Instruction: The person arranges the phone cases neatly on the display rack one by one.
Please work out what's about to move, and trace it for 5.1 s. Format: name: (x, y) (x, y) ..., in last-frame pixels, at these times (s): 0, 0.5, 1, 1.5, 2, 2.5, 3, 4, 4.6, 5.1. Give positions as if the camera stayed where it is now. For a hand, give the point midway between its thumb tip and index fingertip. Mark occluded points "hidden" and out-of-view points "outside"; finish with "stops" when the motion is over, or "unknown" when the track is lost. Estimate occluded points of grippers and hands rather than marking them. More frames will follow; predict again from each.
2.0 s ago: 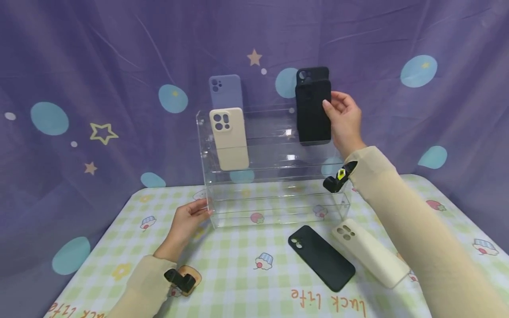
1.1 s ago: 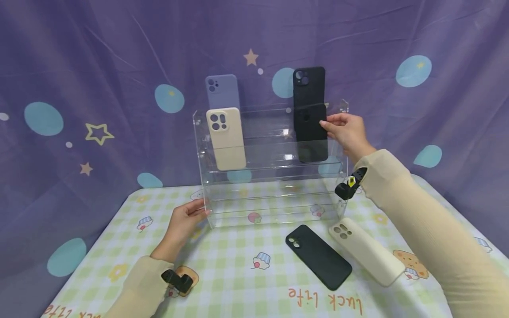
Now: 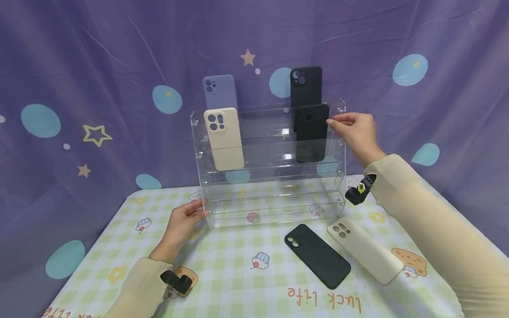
cream phone case: (365, 250) (365, 250) (365, 250) (365, 250) (365, 250) (364, 248) (368, 243) (286, 179) (243, 155) (225, 148)
right hand: (323, 121) (337, 170) (343, 220) (342, 227) (341, 227) (342, 220) (347, 211) (281, 155) (244, 133) (230, 131)

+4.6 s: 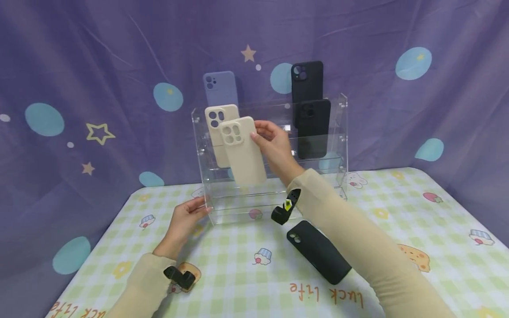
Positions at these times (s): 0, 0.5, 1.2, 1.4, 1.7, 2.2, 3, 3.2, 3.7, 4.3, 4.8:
cream phone case: (243, 152) (226, 145) (220, 164) (220, 166) (221, 168) stops
right hand: (245, 130) (231, 128) (223, 148) (222, 151) (223, 153) (228, 152) (237, 155) (247, 168) (287, 215) (293, 232) (295, 233)

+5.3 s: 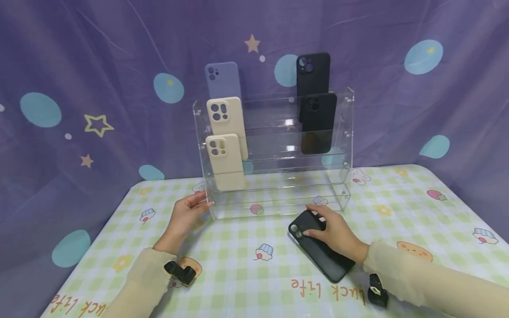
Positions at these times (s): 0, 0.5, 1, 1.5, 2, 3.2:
black phone case: (321, 246) (323, 226) (328, 159) (319, 128) (316, 145) (316, 157)
right hand: (300, 219) (310, 192) (326, 128) (323, 103) (320, 122) (325, 137)

